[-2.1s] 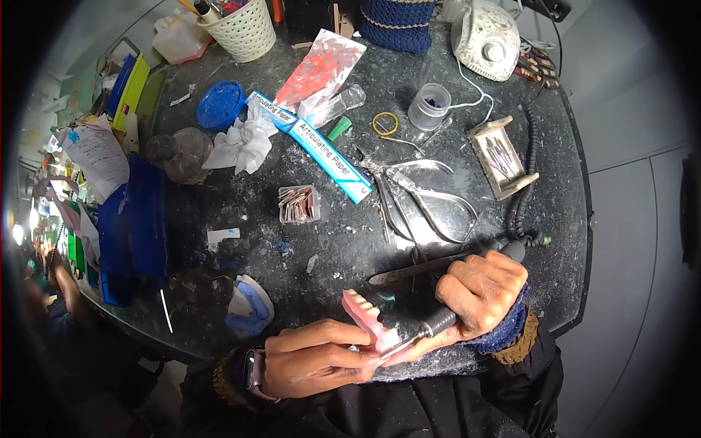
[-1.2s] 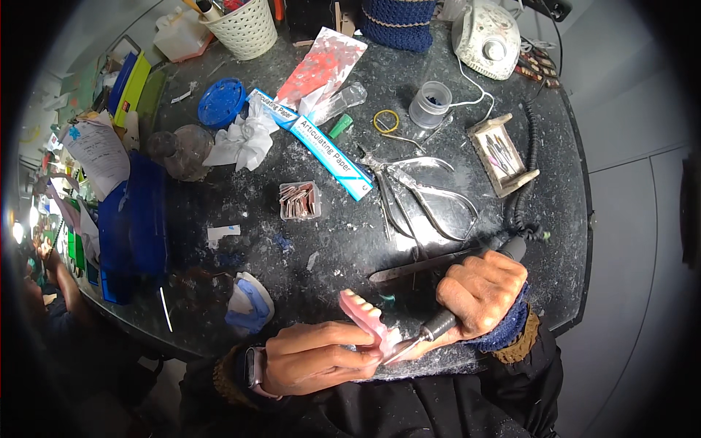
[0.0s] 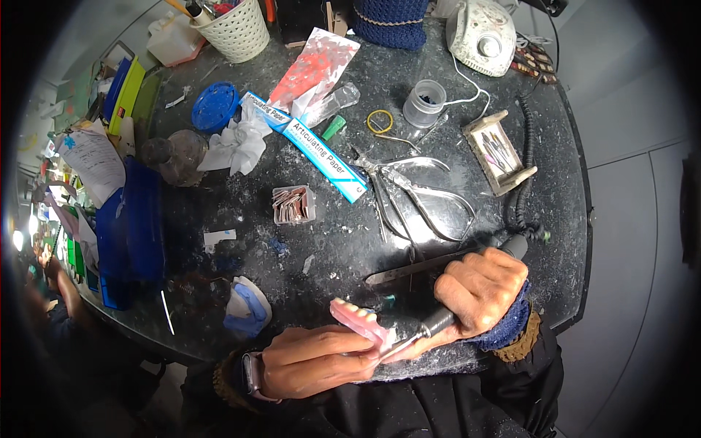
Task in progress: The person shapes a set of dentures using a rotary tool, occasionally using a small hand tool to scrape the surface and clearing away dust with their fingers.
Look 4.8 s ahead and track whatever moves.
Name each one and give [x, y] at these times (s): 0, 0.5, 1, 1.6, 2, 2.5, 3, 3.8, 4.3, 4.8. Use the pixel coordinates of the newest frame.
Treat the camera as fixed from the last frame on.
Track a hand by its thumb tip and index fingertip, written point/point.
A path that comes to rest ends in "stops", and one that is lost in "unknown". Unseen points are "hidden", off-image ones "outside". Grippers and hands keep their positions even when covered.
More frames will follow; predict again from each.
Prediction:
pink partial denture: [366, 325] [363, 321] [386, 324] [401, 339] [394, 341] [395, 345] [392, 347] [373, 316] [356, 305] [345, 322]
black rotary handpiece: [460, 304] [461, 300] [476, 312] [462, 323] [461, 322] [458, 323] [457, 324] [447, 330] [529, 124] [513, 162]
left hand: [369, 368]/[372, 354] [369, 359]/[367, 349] [365, 353]/[364, 344] [380, 369]/[372, 346] [379, 359]/[378, 346] [377, 363]/[369, 341] [377, 361]/[368, 338] [392, 343]/[381, 319] [335, 331]/[337, 313] [335, 339]/[331, 318]
right hand: [398, 337]/[458, 294] [406, 326]/[460, 290] [409, 331]/[434, 290] [424, 326]/[395, 327] [424, 331]/[398, 330] [418, 337]/[402, 316] [409, 340]/[405, 318] [405, 338]/[399, 323] [518, 122]/[532, 100] [461, 258]/[461, 245]

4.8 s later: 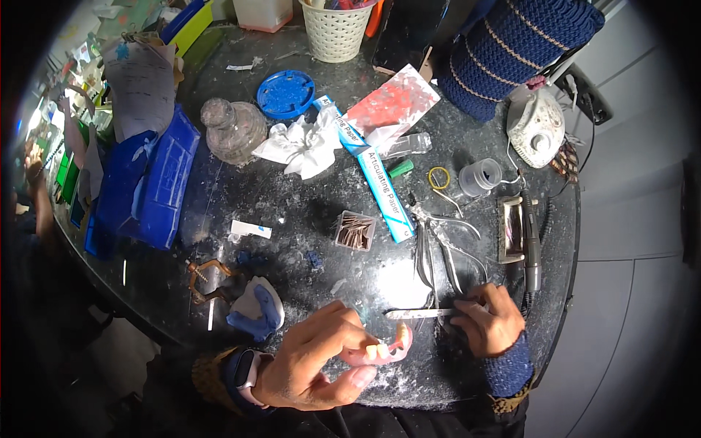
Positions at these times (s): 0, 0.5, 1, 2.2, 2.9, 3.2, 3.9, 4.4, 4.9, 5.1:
pink partial denture: [386, 351] [372, 377] [367, 385] [378, 374] [378, 378] [378, 377] [377, 371] stops
flat metal scraping tool: [429, 313] [533, 324] [471, 376] [414, 411] [410, 411] [410, 410] [417, 412] [410, 413] stops
left hand: [372, 366]/[373, 347] [396, 387]/[356, 370] [391, 394]/[350, 377] [382, 368]/[354, 373] [385, 384]/[357, 372] [384, 385]/[357, 373] [386, 374]/[355, 363] [380, 368]/[353, 366] [390, 373]/[356, 365] [390, 375]/[345, 370]
right hand: [462, 313]/[466, 303] [488, 318]/[494, 319] [439, 413]/[470, 389] [382, 400]/[404, 401] [385, 403]/[400, 395] [386, 403]/[405, 406] [400, 409]/[399, 395] [387, 409]/[402, 403] [382, 414]/[416, 413] [386, 418]/[410, 409]

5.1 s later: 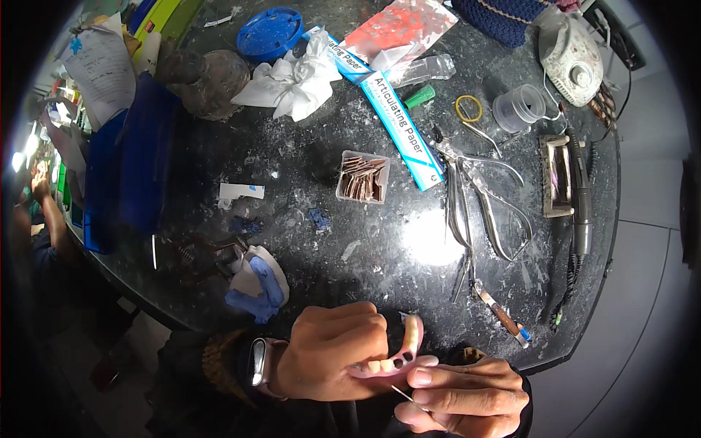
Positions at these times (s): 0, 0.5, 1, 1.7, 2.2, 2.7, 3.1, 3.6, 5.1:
pink partial denture: [400, 359] [376, 400] [378, 399] [376, 402] [375, 405] [377, 405] [438, 325] [436, 321] [425, 321]
flat metal scraping tool: [433, 415] [455, 422] [451, 422] [453, 420] [467, 414] [465, 415] [520, 376] [487, 382] [476, 368]
left hand: [415, 361]/[360, 359] [391, 414]/[366, 399] [387, 410]/[359, 389] [385, 412]/[356, 397] [386, 422]/[369, 407] [385, 423]/[372, 405] [417, 377]/[413, 335] [415, 383]/[419, 342] [411, 382]/[415, 338]
right hand: [408, 414]/[436, 408] [413, 437]/[439, 429] [399, 426]/[421, 422] [400, 418]/[428, 418] [422, 419]/[453, 414] [425, 423]/[445, 415] [473, 376]/[527, 362] [423, 396]/[477, 380] [433, 376]/[479, 351]

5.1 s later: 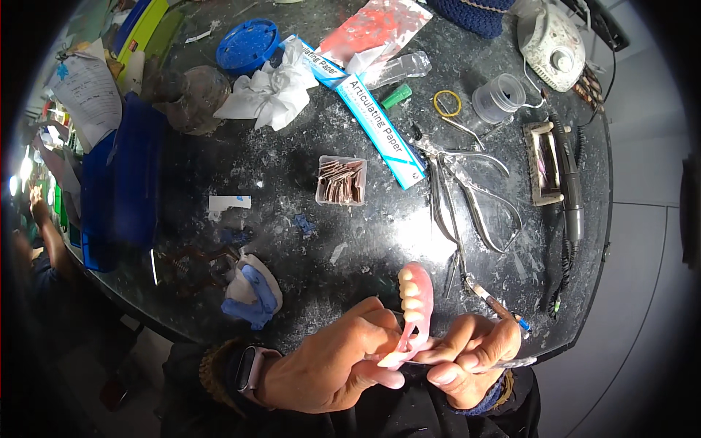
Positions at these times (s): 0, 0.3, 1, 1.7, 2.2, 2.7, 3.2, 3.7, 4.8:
right hand: [427, 373]/[473, 346] [430, 374]/[479, 353] [413, 374]/[456, 351] [415, 380]/[468, 350] [427, 379]/[473, 354] [411, 372]/[466, 353] [411, 383]/[456, 358] [419, 377]/[461, 348] [422, 368]/[462, 355]

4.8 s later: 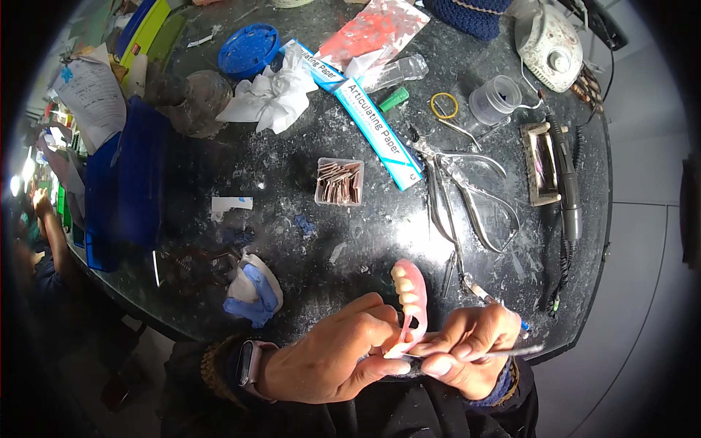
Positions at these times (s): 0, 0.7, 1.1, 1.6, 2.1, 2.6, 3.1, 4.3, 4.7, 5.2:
pink partial denture: [412, 312] [419, 321] [431, 336] [436, 349] [436, 336] [414, 370] [407, 397] [416, 402] [413, 401] [411, 405]
black rotary handpiece: [568, 188] [568, 188] [568, 188] [568, 188] [568, 188] [565, 154] [478, 327] [484, 333] stops
flat metal scraping tool: [474, 354] [590, 361] [470, 232] stops
left hand: [404, 366]/[401, 336] [399, 363]/[396, 345] [403, 359]/[415, 340] [407, 371]/[415, 342] [392, 336]/[386, 289] [378, 341]/[394, 298] [385, 351]/[417, 330] [409, 361]/[443, 334] [408, 358]/[440, 336] [409, 360]/[436, 345]
right hand: [418, 367]/[457, 354] [541, 350]/[530, 350] [478, 333]/[500, 267] [454, 342]/[444, 327] [563, 228]/[572, 204] [551, 160]/[576, 125] [420, 343]/[472, 309] [424, 347]/[478, 316] [420, 354]/[477, 320] [422, 353]/[478, 316]

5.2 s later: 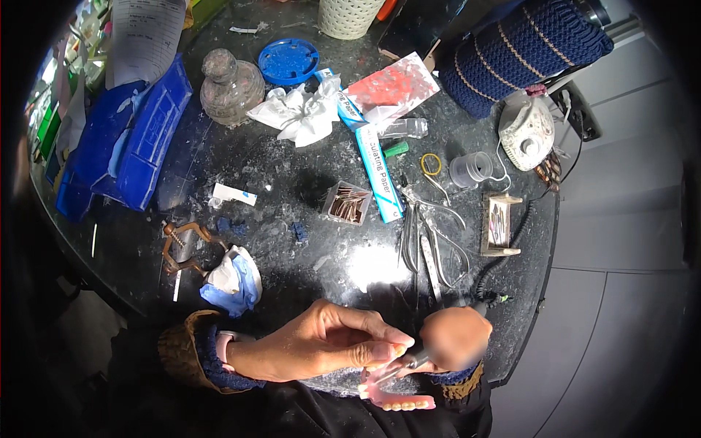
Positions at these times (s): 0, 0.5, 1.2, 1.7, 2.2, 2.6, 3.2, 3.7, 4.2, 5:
pink partial denture: [383, 395] [380, 396] [381, 398] [380, 399] [379, 401] [375, 398] [379, 403] [375, 400] [370, 400] [368, 399]
left hand: [384, 355]/[404, 345] [381, 357]/[406, 341] [384, 359]/[407, 345] [384, 365]/[407, 349] [383, 373]/[406, 355] [383, 372]/[406, 356] [384, 376]/[409, 362] [385, 371]/[407, 358] [380, 378]/[402, 364] [379, 379]/[399, 363]
right hand: [381, 360]/[431, 333] [378, 360]/[432, 332] [378, 362]/[425, 336] [381, 362]/[427, 336] [392, 355]/[423, 339] [403, 348]/[422, 338] [400, 351]/[425, 336] [395, 354]/[420, 341] [407, 353]/[414, 339] [406, 354]/[415, 340]

